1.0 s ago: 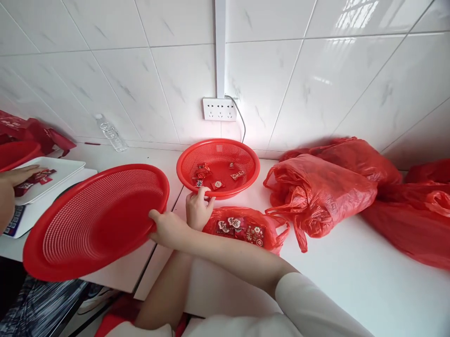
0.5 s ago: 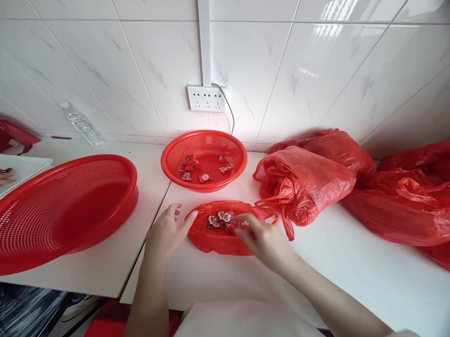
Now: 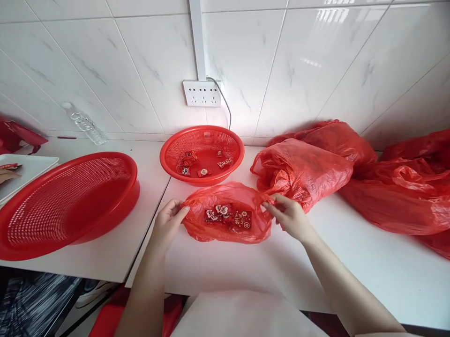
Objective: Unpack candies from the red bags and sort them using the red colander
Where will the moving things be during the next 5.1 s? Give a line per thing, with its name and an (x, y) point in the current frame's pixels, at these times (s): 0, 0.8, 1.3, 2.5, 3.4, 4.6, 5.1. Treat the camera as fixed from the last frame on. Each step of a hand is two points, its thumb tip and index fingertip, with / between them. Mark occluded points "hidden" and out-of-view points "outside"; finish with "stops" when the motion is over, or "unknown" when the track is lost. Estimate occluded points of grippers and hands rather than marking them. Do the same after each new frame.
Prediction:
red plastic bag with printed candies: (226, 214) (223, 180) (221, 205) (217, 195) (232, 206) hidden outside
left hand: (190, 206)/(188, 209) (137, 141)/(170, 140) (241, 185)/(239, 194) (220, 170)/(236, 156) (185, 179)/(192, 188) (201, 190)/(203, 191) (200, 190)/(202, 190)
right hand: (265, 204)/(266, 207) (305, 139)/(295, 137) (235, 187)/(222, 190) (231, 170)/(226, 151) (281, 166)/(282, 165) unknown

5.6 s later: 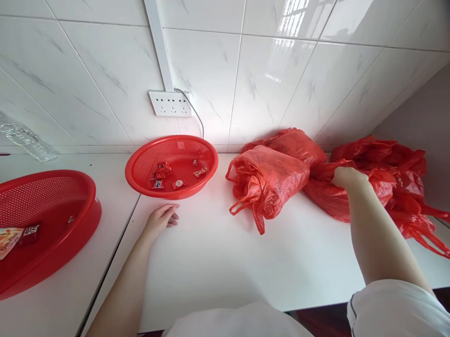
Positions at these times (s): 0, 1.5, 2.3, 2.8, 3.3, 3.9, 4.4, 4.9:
thin red plastic bag: (345, 175) (198, 227) (191, 224) (201, 226) (204, 233) (199, 235) (195, 223) (197, 235)
left hand: (177, 207)/(179, 207) (161, 204)/(166, 196) (212, 261)/(223, 247) (191, 236)/(188, 241) (187, 254)/(185, 221) (177, 255)/(173, 240) (197, 234)/(196, 229) (185, 236)/(189, 212)
right hand: (328, 168)/(337, 173) (251, 192)/(249, 191) (216, 231)/(213, 232) (222, 235)/(226, 237) (219, 217)/(219, 216) (229, 238)/(216, 214) (211, 241)/(209, 233) (211, 223)/(208, 220)

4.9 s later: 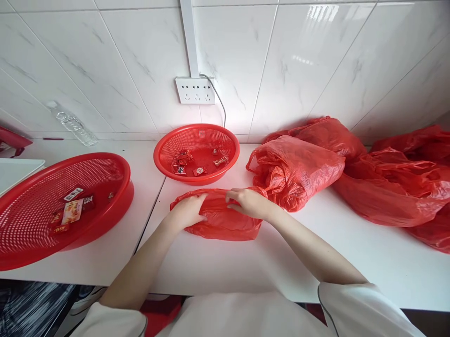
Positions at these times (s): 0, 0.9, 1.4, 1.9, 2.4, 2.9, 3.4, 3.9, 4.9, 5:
round red plastic colander: (197, 154) (196, 155) (193, 149) (207, 141) (210, 140) (213, 140) (205, 136) (201, 136) (216, 139) (216, 139)
thin red plastic bag: (219, 215) (221, 203) stops
small red and silver candy: hidden hidden hidden hidden hidden hidden (219, 164) (222, 170) (224, 206) (224, 206)
left hand: (206, 217)/(209, 195) (180, 172)/(188, 177) (193, 186)/(194, 184) (200, 188)/(202, 187) (200, 189)/(203, 188) (202, 190)/(203, 187) (197, 188)/(196, 189) (196, 186)/(197, 184) (202, 189)/(205, 188) (201, 188)/(204, 185)
right hand: (232, 207)/(228, 205) (233, 192)/(223, 178) (243, 173)/(236, 168) (233, 171)/(229, 167) (230, 177)/(225, 168) (234, 172)/(230, 163) (227, 166)/(224, 163) (226, 169)/(221, 165) (216, 183)/(210, 172) (217, 175)/(214, 174)

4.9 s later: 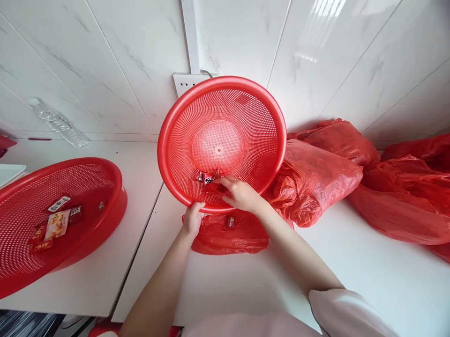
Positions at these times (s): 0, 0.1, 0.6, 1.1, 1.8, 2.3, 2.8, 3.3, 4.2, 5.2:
shiny red and orange snack packet: (217, 188) (215, 188) (231, 175) (236, 175) (241, 176) (238, 181) (233, 187) (226, 213) (230, 237) (230, 237)
long red candy with white lettering: (228, 180) (228, 180) (228, 180) (228, 180) (228, 180) (228, 180) (228, 180) (228, 180) (232, 187) (233, 168)
left hand: (205, 202)/(208, 201) (203, 201)/(207, 197) (200, 200)/(204, 193) (200, 200)/(204, 195) (200, 200)/(205, 196) (200, 200)/(204, 195) (200, 200)/(203, 194) (200, 200)/(205, 194) stops
right hand: (221, 195)/(214, 182) (222, 187)/(218, 184) (236, 167)/(229, 168) (231, 176)/(230, 171) (244, 166)/(236, 166) (236, 168)/(233, 173) (234, 171)/(234, 187) (223, 209)/(231, 209) (235, 180)/(231, 182) (242, 180)/(240, 173)

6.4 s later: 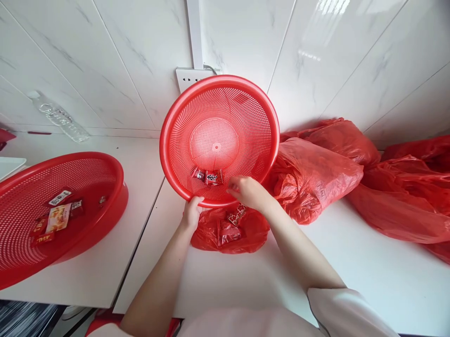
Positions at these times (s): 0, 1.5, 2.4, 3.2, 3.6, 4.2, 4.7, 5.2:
round red plastic colander: (219, 142) (219, 143) (203, 141) (226, 147) (217, 144) (216, 144) (227, 146) (214, 141)
red candy with black and white label: (213, 177) (232, 173) hidden (220, 216) (220, 216) (220, 216) hidden hidden
small red candy with round white emblem: hidden (212, 182) (212, 182) (229, 186) (229, 187) (238, 208) hidden hidden
small dark red candy with white print: (199, 174) (199, 174) (199, 174) (199, 174) (199, 174) (199, 174) (219, 185) (227, 176)
right hand: (229, 190)/(229, 190) (232, 171)/(225, 173) unknown

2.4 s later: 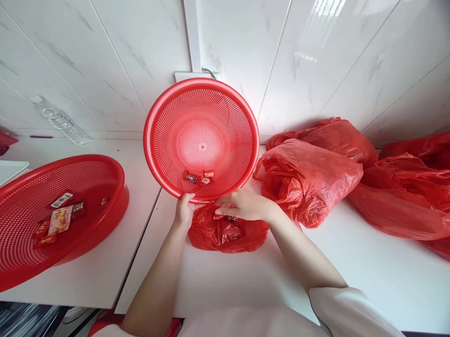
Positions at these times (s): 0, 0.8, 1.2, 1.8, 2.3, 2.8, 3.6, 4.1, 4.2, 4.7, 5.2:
round red plastic colander: (202, 142) (225, 147) (216, 145) (215, 145) (226, 147) (213, 141) (208, 139) (231, 144) (229, 144) (221, 143) (222, 142)
small red candy with round white emblem: (206, 181) (228, 185) (228, 187) (238, 207) hidden hidden hidden hidden hidden hidden hidden
small dark red candy with white print: (191, 178) (191, 178) (191, 178) (191, 178) (219, 185) (226, 176) (229, 218) stops
small red candy with gold print: (208, 174) (208, 174) (208, 174) (208, 174) (208, 174) (208, 174) (208, 174) (234, 179) (233, 183) (231, 177) (228, 179)
left hand: (195, 193)/(203, 188) (205, 197)/(213, 192) (202, 195)/(209, 190) (204, 195)/(210, 190) (209, 198)/(214, 189) (203, 195)/(209, 191) (201, 194)/(208, 189) (207, 199)/(211, 195) (207, 198)/(211, 194) stops

